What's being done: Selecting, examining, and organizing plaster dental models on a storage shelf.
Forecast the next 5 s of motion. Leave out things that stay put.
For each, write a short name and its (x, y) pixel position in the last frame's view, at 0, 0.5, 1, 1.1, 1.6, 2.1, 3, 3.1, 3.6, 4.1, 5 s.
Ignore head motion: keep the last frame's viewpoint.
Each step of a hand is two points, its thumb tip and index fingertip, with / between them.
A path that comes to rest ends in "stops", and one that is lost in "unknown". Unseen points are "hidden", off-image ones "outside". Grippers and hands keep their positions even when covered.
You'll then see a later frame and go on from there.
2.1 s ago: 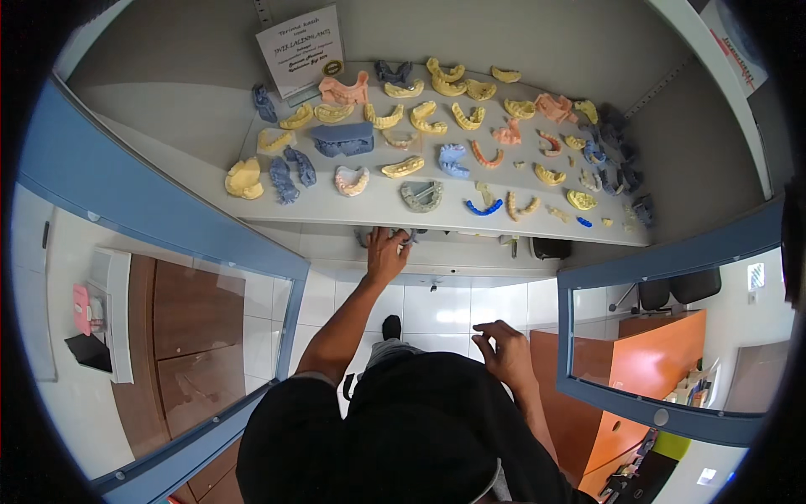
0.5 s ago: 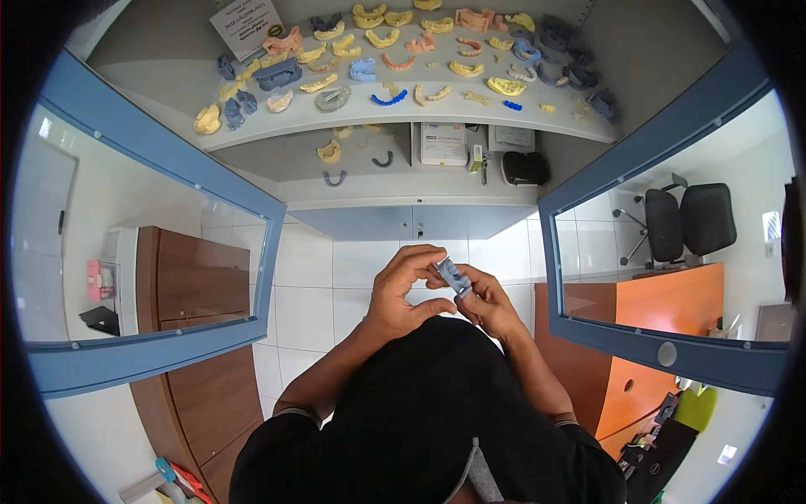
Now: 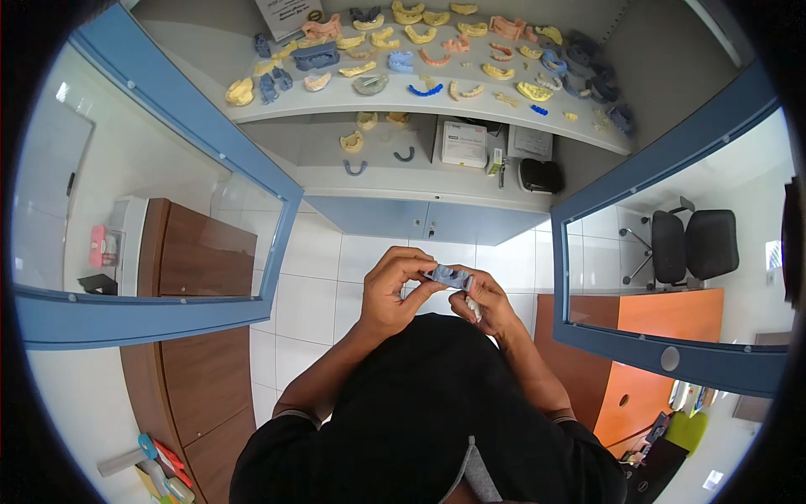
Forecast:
blue-gray dental model with prongs: (448, 276) (437, 283) (435, 281) (430, 281) (426, 280) (424, 288) (428, 275) (428, 277) (426, 278) (426, 278) (433, 282)
small crumpled white tissue: (472, 305) (460, 316) (458, 317) (457, 311) (466, 294) (466, 299) (472, 293) stops
left hand: (437, 284)/(434, 265) (411, 284)/(411, 271) (408, 283)/(407, 274) (406, 279)/(404, 272) (404, 276)/(403, 269) (413, 287)/(408, 271) (409, 282)/(411, 265) (414, 286)/(412, 266) (424, 290)/(413, 266) stops
right hand: (474, 277)/(437, 276) (468, 287)/(427, 314) (465, 275)/(422, 309) (457, 273)/(427, 289) (435, 283)/(434, 279) (432, 297)/(435, 286) (440, 288)/(441, 262) (440, 289)/(441, 263) (438, 291)/(438, 267) (438, 291)/(438, 267) (442, 291)/(445, 274)

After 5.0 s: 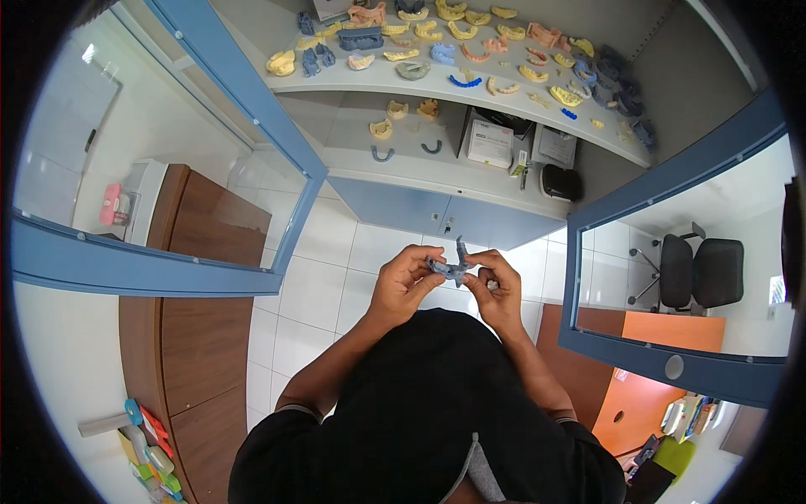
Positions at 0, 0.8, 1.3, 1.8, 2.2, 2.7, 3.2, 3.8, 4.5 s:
blue-gray dental model with prongs: (453, 267) (460, 268) (455, 265) (444, 262) (435, 267) (452, 277) (448, 285) (457, 294) (483, 351)
left hand: (440, 278)/(440, 249) (441, 279)/(450, 266) (439, 274)/(443, 245) (442, 278)/(446, 255) (414, 258)/(432, 260) (436, 272)/(453, 279) (440, 272)/(457, 277) (449, 279)/(464, 288) (477, 334)/(489, 344)
right hand: (461, 278)/(466, 260) (470, 271)/(474, 252) (472, 270)/(474, 258) (460, 278)/(458, 264) (463, 275)/(462, 261) (441, 287)/(457, 255) (464, 269)/(459, 257) (453, 311)/(468, 271) (489, 346)/(498, 335)

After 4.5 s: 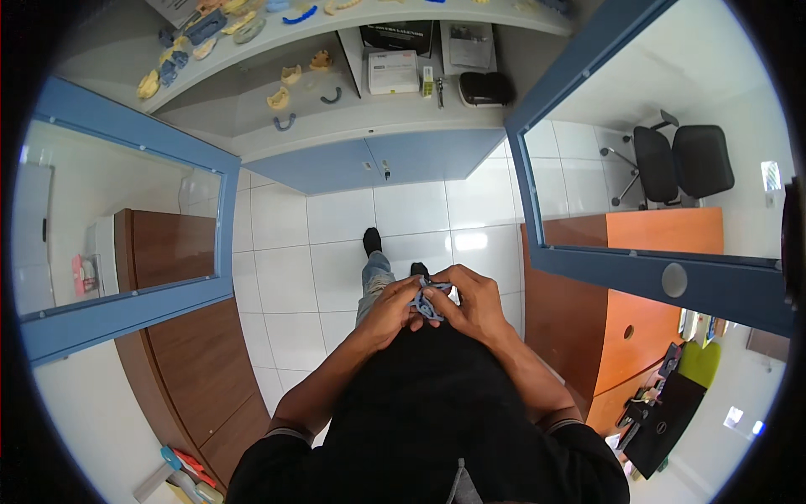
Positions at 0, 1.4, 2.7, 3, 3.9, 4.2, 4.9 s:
blue-gray dental model with prongs: (426, 299) (415, 263) (422, 259) (422, 259) (423, 258) (417, 261) (415, 261)
left hand: (415, 280)/(435, 288) (402, 259)/(411, 265) (406, 253)/(413, 260) (405, 252)/(412, 259) (408, 257)/(413, 259) (409, 264)/(409, 263) (401, 255)/(410, 258)
right hand: (427, 293)/(435, 277) (420, 276)/(433, 258) (428, 270)/(432, 267) (426, 272)/(431, 269) (427, 275)/(428, 266) (426, 276)/(427, 266) (437, 268)/(430, 260)

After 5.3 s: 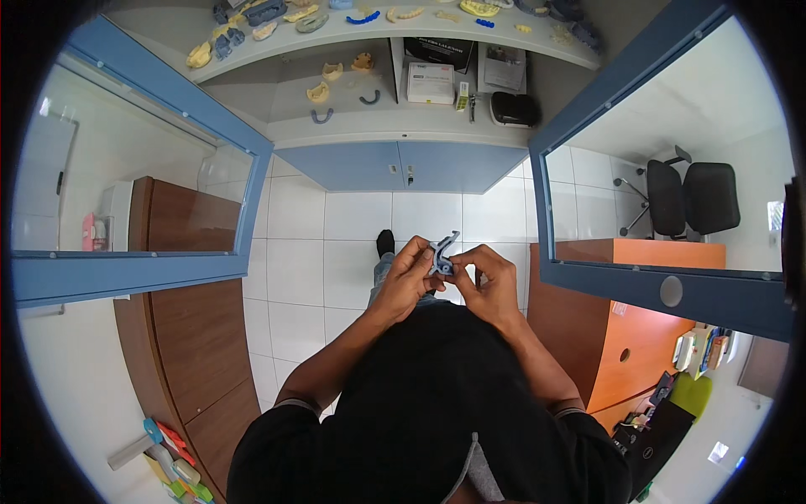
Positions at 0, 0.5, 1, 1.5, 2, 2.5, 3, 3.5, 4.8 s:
left hand: (427, 249)/(436, 250) (434, 253)/(440, 255) (447, 262)/(446, 265) (434, 255)/(442, 260) (437, 259)/(440, 265) (438, 271)/(434, 273) (426, 262)/(429, 267) (420, 258)/(430, 261) (439, 268)/(440, 268)
right hand: (462, 266)/(457, 259) (461, 268)/(459, 261) (462, 274)/(462, 268) (468, 267)/(464, 263) (460, 275)/(460, 270) (453, 280)/(454, 277) (458, 274)/(458, 269) (461, 272)/(461, 270) (462, 262)/(462, 252)

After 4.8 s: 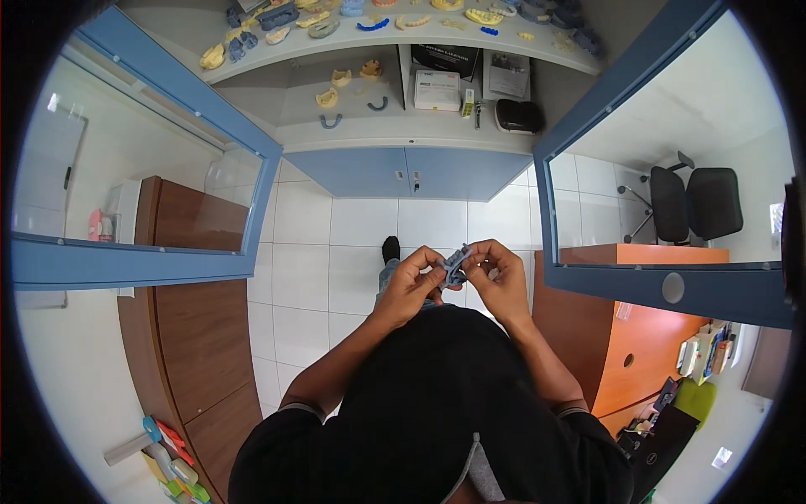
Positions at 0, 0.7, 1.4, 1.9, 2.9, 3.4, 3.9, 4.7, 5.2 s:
blue-gray dental model with prongs: (455, 267) (459, 275) (452, 269) (438, 256) (414, 251) (409, 251) (407, 246) (430, 245) (426, 248)
small crumpled white tissue: hidden hidden hidden (472, 256) (466, 276) (456, 284) (446, 288) hidden hidden
left hand: (443, 269)/(445, 270) (451, 278)/(449, 276) (441, 272)/(440, 273) (431, 267)/(426, 258) (398, 249)/(405, 246) (396, 251)/(403, 248) (398, 252)/(404, 247) (428, 257)/(423, 255) (412, 249)/(417, 246)
right hand: (467, 264)/(466, 253) (477, 270)/(461, 259) (468, 267)/(465, 252) (481, 239)/(470, 218) (441, 268)/(441, 254) (429, 278)/(426, 265) (420, 281)/(415, 260) (439, 284)/(435, 265) (487, 285)/(485, 298)

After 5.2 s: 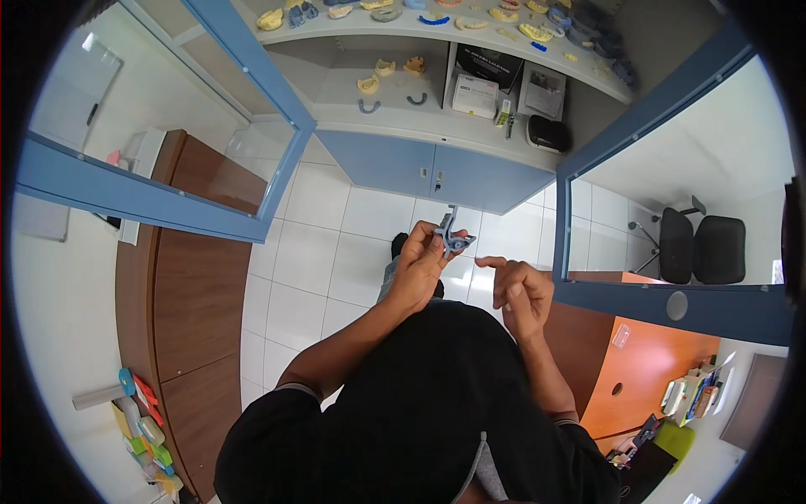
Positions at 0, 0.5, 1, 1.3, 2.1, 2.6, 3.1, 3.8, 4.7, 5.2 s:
blue-gray dental model with prongs: (451, 236) (457, 237) (465, 241) (468, 250) (464, 243) (443, 219) (425, 156) (336, 20) (334, 74) (390, 111)
small crumpled white tissue: hidden (496, 301) (493, 306) (492, 308) (507, 279) (491, 229) (452, 184) hidden hidden hidden
left hand: (437, 235)/(443, 233) (450, 242)/(451, 237) (458, 252)/(453, 249) (460, 260)/(454, 257) (456, 246)/(458, 248) (430, 211)/(433, 215) (415, 153)/(417, 157) (325, 34)/(325, 23) (321, 83)/(321, 73) (386, 116)/(387, 111)
right hand: (510, 274)/(505, 289) (470, 304)/(484, 308) (455, 319)/(478, 318) (461, 315)/(481, 313) (479, 279)/(486, 278) (474, 224)/(473, 207) (428, 179)/(429, 160) (406, 152)/(402, 145) (433, 123)/(428, 116) (430, 136)/(425, 130)

